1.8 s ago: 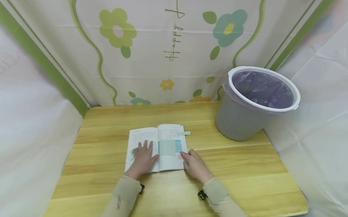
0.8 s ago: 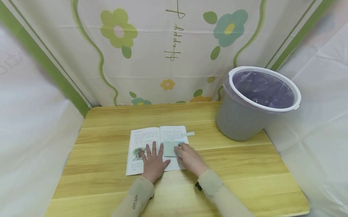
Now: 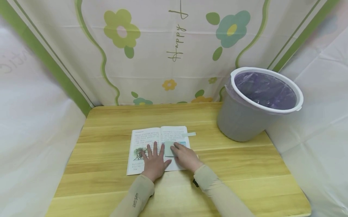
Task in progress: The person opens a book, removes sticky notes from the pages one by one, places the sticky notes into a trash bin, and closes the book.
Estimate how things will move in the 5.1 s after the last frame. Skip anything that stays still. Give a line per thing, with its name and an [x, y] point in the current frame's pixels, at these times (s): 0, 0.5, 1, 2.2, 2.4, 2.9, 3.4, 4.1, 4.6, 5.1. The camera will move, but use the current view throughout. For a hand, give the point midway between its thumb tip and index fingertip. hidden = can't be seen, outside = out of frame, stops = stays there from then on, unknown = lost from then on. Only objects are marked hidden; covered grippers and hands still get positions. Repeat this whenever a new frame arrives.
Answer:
large pale green square sticky note: [172, 149] [172, 148] [172, 147] [173, 145] [173, 145] [173, 145] [173, 145] [173, 144] [172, 142] [173, 140]
right hand: [173, 153] [172, 154] [171, 153] [174, 150] [174, 150] [174, 151] [174, 149] [175, 147] [176, 144] [178, 143]

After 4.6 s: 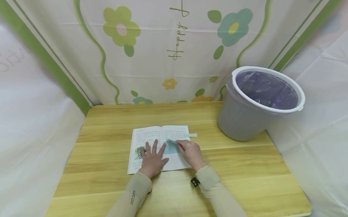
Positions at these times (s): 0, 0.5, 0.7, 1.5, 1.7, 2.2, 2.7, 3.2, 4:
large pale green square sticky note: [173, 142] [174, 140] [175, 139] [181, 134] [183, 134] [197, 126] [218, 110] [250, 91] [269, 84]
right hand: [176, 144] [178, 142] [179, 141] [186, 135] [188, 134] [204, 127] [229, 114] [263, 93] [282, 82]

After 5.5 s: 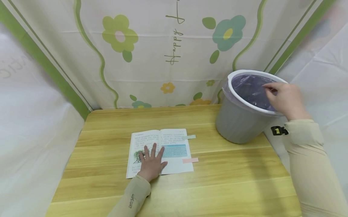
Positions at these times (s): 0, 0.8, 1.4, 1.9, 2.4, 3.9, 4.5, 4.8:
right hand: [267, 88] [245, 103] [222, 127] [213, 140] [202, 153] [191, 164] stops

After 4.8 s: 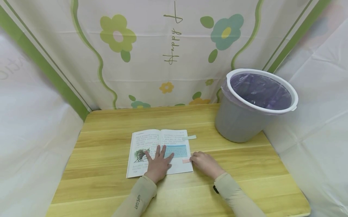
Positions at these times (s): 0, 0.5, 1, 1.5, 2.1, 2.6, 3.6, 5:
narrow pink sticky tab: [188, 161] [188, 160] [189, 158] [198, 145] [220, 118] [250, 92] [256, 93] hidden
right hand: [191, 163] [192, 162] [192, 159] [201, 147] [229, 121] [259, 94] [261, 93] [218, 117]

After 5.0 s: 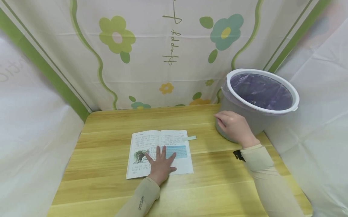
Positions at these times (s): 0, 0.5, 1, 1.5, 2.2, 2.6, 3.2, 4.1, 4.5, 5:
narrow pale green sticky tab: [190, 138] [190, 138] [190, 138] [188, 138] [186, 139] [186, 138] [187, 136] [201, 124] [225, 100] [252, 88]
right hand: [217, 117] [208, 129] [201, 137] [194, 139] [189, 139] [188, 138] [188, 137] [201, 125] [231, 104] [260, 89]

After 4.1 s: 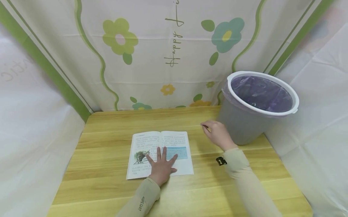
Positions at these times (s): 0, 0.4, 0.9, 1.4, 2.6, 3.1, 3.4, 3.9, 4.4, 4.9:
narrow pale green sticky tab: [202, 125] [226, 101] [253, 90] [251, 98] hidden hidden hidden hidden hidden hidden
right hand: [202, 126] [231, 106] [260, 91] [261, 94] [219, 126] [194, 150] [190, 151] [189, 153] [185, 154] [179, 149]

